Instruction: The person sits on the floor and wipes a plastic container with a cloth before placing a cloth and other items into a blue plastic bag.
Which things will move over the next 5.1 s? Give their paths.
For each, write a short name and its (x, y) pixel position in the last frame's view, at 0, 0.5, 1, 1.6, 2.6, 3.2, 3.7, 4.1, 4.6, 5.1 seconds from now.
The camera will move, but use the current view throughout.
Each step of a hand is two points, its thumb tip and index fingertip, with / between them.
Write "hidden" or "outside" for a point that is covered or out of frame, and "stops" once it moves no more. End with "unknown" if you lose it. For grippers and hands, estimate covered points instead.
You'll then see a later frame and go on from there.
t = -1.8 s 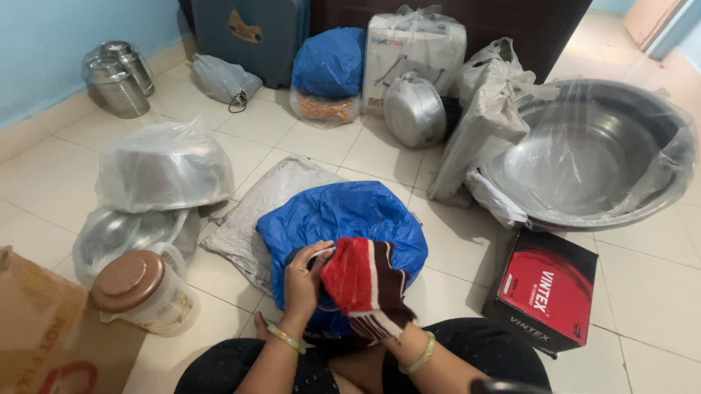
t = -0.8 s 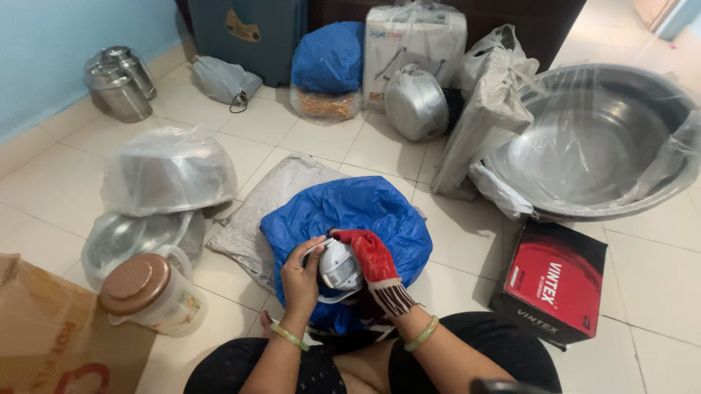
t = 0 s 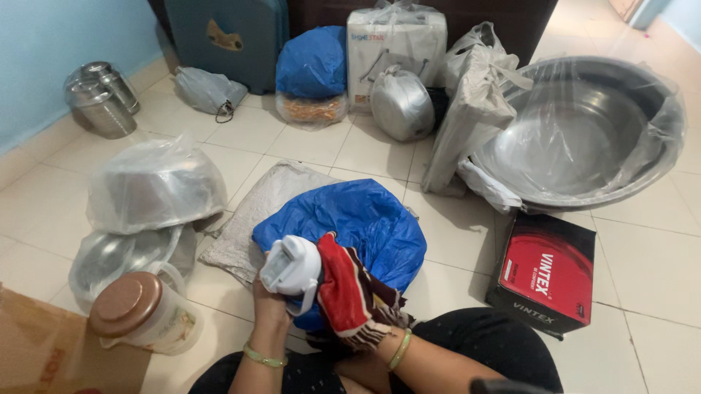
black water bottle with white lid: (300, 274) (314, 286) (325, 282) (324, 273) (324, 284) (324, 275) (303, 263) (286, 266) (293, 266) (277, 271)
red and brown patterned cloth: (353, 293) (361, 289) (369, 293) (366, 294) (365, 289) (361, 292) (356, 297) (361, 291) (369, 287) (362, 291)
left hand: (267, 256)/(281, 247) (265, 279)/(274, 253) (333, 273)/(307, 252) (301, 260)/(302, 238) (317, 284)/(317, 247) (329, 284)/(305, 242) (309, 268)/(274, 241) (263, 274)/(240, 247) (239, 272)/(237, 248) (247, 275)/(214, 246)
right hand: (325, 265)/(320, 243) (338, 254)/(324, 248) (347, 262)/(337, 247) (345, 259)/(340, 245) (334, 257)/(324, 251) (338, 262)/(333, 253) (324, 272)/(329, 251) (342, 267)/(334, 245) (361, 244)/(345, 245) (347, 263)/(345, 258)

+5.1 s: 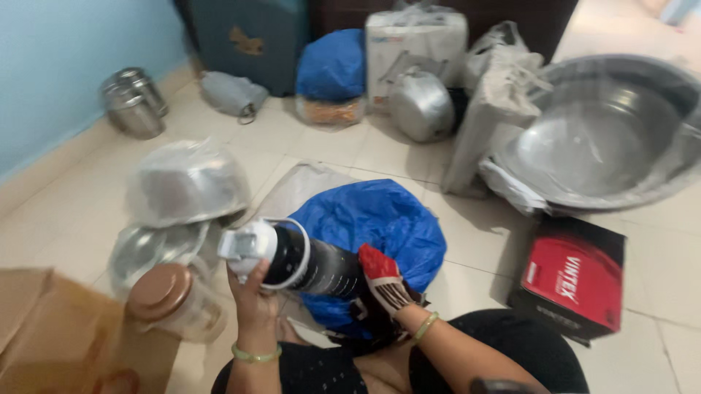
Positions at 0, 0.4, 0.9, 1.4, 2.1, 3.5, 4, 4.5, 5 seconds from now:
black water bottle with white lid: (298, 263) (230, 269) (234, 274) (229, 276) stops
red and brown patterned cloth: (381, 285) (376, 286) (479, 255) (477, 255) (475, 250) (367, 312) (345, 233) (376, 229) (385, 305)
large knotted blue plastic bag: (367, 239) (367, 239) (367, 239) (367, 239) (363, 249) (328, 248) (323, 242) (320, 249) (324, 256)
left hand: (271, 265)/(239, 237) (224, 255)/(180, 252) (241, 253)/(182, 255) (278, 254)/(228, 243) (395, 299)/(385, 273) (315, 240)/(254, 212) (308, 244)/(267, 209) (305, 246)/(265, 213) (299, 244)/(258, 222)
right hand: (366, 257)/(364, 252) (352, 266)/(353, 261) (474, 213)/(470, 222) (493, 217)/(485, 219) (468, 221)/(471, 224) (317, 316)/(318, 283) (323, 230)/(321, 197) (335, 209)/(337, 181) (333, 319)/(330, 280)

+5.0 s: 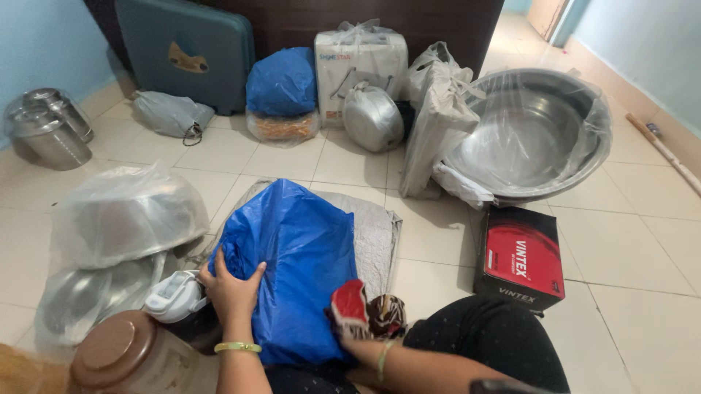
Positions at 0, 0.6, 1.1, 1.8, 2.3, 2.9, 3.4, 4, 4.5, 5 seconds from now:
red and brown patterned cloth: (361, 310) (312, 224) (303, 260) (320, 217) (316, 264) (315, 259) (345, 258) (409, 277) (408, 255) (423, 247)
large knotted blue plastic bag: (294, 274) (297, 268) (297, 273) (294, 276) (291, 275) (292, 271) (293, 273) (298, 274) (311, 266) (321, 270)
left hand: (264, 266)/(218, 249) (244, 244)/(235, 234) (240, 249)/(234, 240) (249, 246)/(234, 238) (242, 251)/(228, 243) (234, 249)/(222, 243) (235, 250)/(221, 242) (238, 255)/(222, 250) (275, 249)/(261, 243) (339, 287)/(340, 264)
right hand: (312, 334)/(305, 295) (292, 254)/(292, 226) (292, 274)/(290, 247) (300, 232)/(299, 213) (290, 273)/(286, 255) (287, 247)/(288, 218) (326, 236)/(332, 220) (409, 225)/(386, 253) (397, 243)/(384, 230) (425, 225)/(416, 227)

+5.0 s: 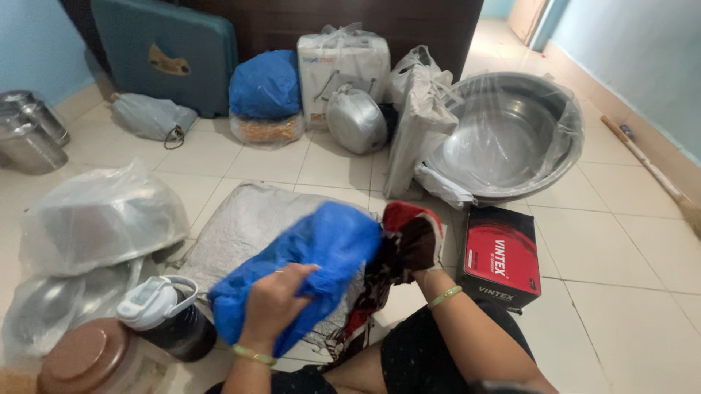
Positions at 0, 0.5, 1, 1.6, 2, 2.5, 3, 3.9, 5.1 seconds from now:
red and brown patterned cloth: (403, 246) (420, 234) (366, 269) (309, 262) (305, 278) (352, 314) (383, 243) (283, 274) (389, 310)
large knotted blue plastic bag: (298, 274) (308, 295) (303, 300) (302, 297) (296, 298) (301, 303) (299, 299) (294, 291) (306, 318)
left hand: (316, 290)/(316, 267) (359, 344)/(359, 298) (255, 307)/(241, 312) (262, 322)/(259, 322) (255, 291)/(246, 298) (225, 286)/(227, 296) (352, 342)/(349, 306) (354, 348)/(352, 340) (344, 335)/(347, 319)
right hand: (404, 225)/(396, 227) (442, 213)/(430, 208) (335, 264)/(332, 237) (281, 257)/(276, 242) (280, 277)/(274, 265) (335, 327)/(325, 325) (363, 226)/(358, 221) (269, 282)/(266, 279) (360, 314)/(366, 319)

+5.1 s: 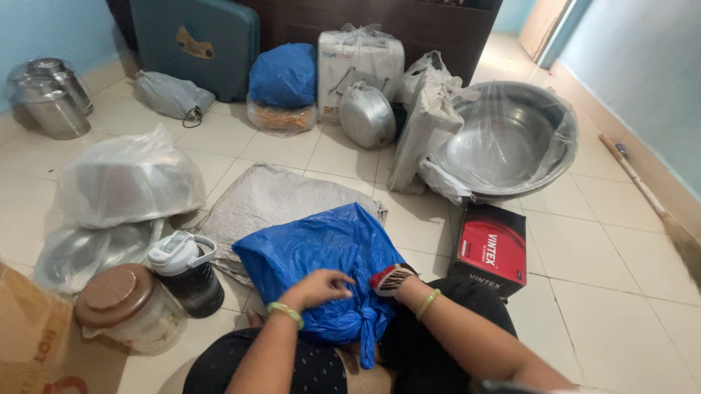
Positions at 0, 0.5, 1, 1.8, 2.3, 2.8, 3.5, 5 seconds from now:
red and brown patterned cloth: (391, 281) (423, 234) (455, 223) (297, 294) (337, 231) (302, 234) (333, 270) (429, 217)
large knotted blue plastic bag: (320, 274) (327, 259) (327, 259) (336, 265) (322, 267) (329, 264) (329, 270) (334, 236)
left hand: (349, 297)/(352, 284) (366, 281)/(361, 258) (357, 249)/(368, 231) (264, 236)/(266, 244) (281, 243)/(260, 244) (268, 257)/(269, 254) (271, 260)/(268, 259) (310, 224)/(296, 211)
right hand: (364, 281)/(369, 287) (429, 191)/(415, 197) (517, 190)/(496, 176) (271, 303)/(258, 293) (322, 235)/(319, 228) (284, 232)/(275, 224) (321, 276)/(311, 271) (434, 197)/(422, 197)

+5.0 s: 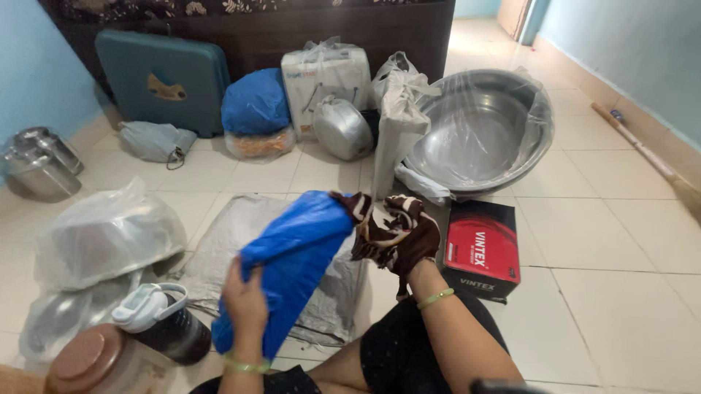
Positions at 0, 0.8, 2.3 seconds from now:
red and brown patterned cloth: (394, 233) (313, 280) (382, 218)
large knotted blue plastic bag: (287, 274) (312, 269) (299, 280)
left hand: (262, 264)/(248, 252) (273, 248)/(254, 219) (256, 258)/(262, 243)
right hand: (396, 211)/(385, 213) (313, 276)/(303, 258) (377, 212)/(375, 200)

